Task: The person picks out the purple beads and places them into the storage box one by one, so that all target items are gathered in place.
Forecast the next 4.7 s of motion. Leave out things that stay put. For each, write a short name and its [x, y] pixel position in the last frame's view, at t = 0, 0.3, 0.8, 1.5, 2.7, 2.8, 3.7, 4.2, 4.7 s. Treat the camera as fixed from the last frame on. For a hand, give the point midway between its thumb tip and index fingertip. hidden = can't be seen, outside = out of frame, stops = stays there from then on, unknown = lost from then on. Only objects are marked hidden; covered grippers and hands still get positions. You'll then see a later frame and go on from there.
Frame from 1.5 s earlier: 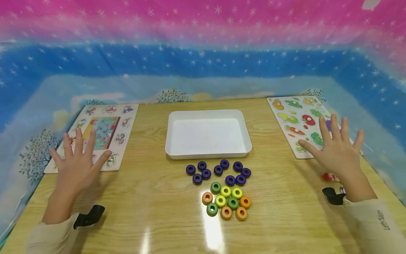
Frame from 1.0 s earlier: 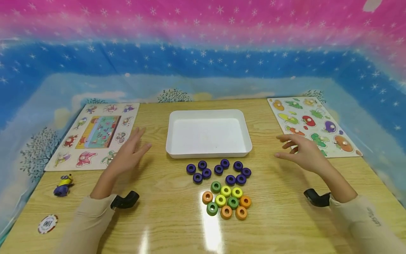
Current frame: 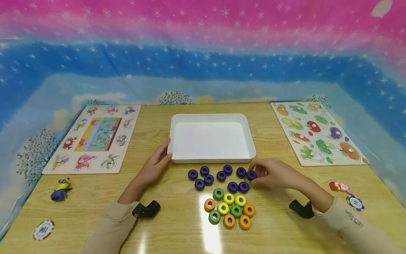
purple ring bead: [251, 175] [237, 150] [206, 155] [181, 156] stops
purple ring bead: [244, 187] [244, 187] [244, 187] [244, 187] [244, 181] [238, 171] [197, 154] [190, 155] [190, 155]
right hand: [251, 176] [238, 154] [208, 156] [197, 150] [244, 182] [239, 171] [201, 155] [210, 151] [245, 170]

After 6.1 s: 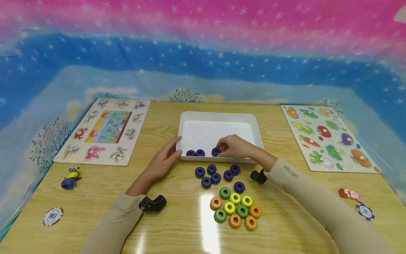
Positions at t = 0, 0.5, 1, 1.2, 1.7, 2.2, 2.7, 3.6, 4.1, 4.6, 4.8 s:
purple ring bead: [216, 152] [207, 153] stops
purple ring bead: [239, 187] [239, 187] [239, 187] [240, 186] [238, 164] [225, 150] [216, 153] stops
purple ring bead: [235, 169] [235, 169] [235, 169] [235, 169] [235, 169] [235, 169] [235, 169] [235, 169] [238, 175] [232, 148] [229, 152]
right hand: [219, 153] [219, 150] [243, 181] [241, 187] [240, 166] [226, 152] [221, 152] [238, 172] [238, 176] [232, 151] [230, 153]

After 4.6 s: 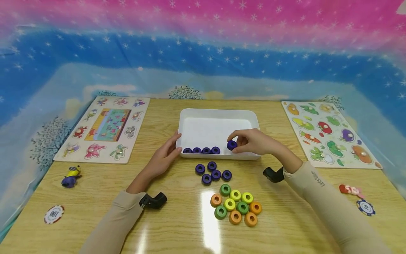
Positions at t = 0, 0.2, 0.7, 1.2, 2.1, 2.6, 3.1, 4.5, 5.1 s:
purple ring bead: [232, 145] [229, 149] [224, 151] stops
purple ring bead: [226, 175] [226, 175] [226, 175] [226, 175] [240, 146] [233, 151] hidden [233, 152] [233, 152]
purple ring bead: [216, 175] [216, 175] [216, 175] [216, 175] [216, 175] [216, 175] [216, 175] [245, 149] [242, 151]
right hand: [232, 148] [229, 150] [229, 147] [230, 174] [240, 148] [235, 151] [226, 163] [246, 151] [241, 146]

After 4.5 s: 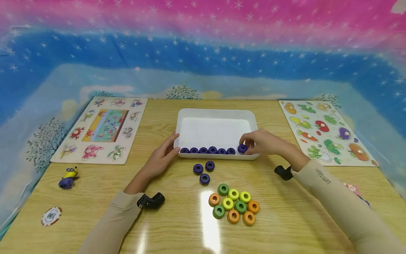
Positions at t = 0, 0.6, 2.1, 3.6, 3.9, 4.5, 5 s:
purple ring bead: [210, 166] [210, 166] [224, 173] hidden [249, 152] stops
purple ring bead: [204, 179] [204, 179] [204, 179] [204, 179] [204, 179] [222, 164] [237, 139]
right hand: [244, 150] [239, 145] [226, 175] [221, 168] [206, 181] [222, 165] [236, 140]

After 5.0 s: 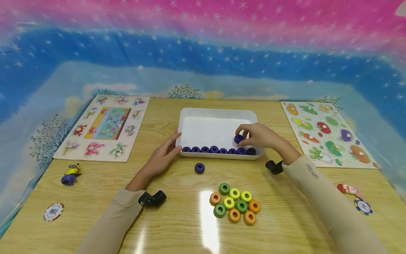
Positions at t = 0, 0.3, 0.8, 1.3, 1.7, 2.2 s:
purple ring bead: [200, 168] [200, 168] [200, 168] [200, 168] [203, 173] [224, 139]
right hand: [238, 140] [236, 142] [230, 139] [204, 168] [203, 175] [224, 141]

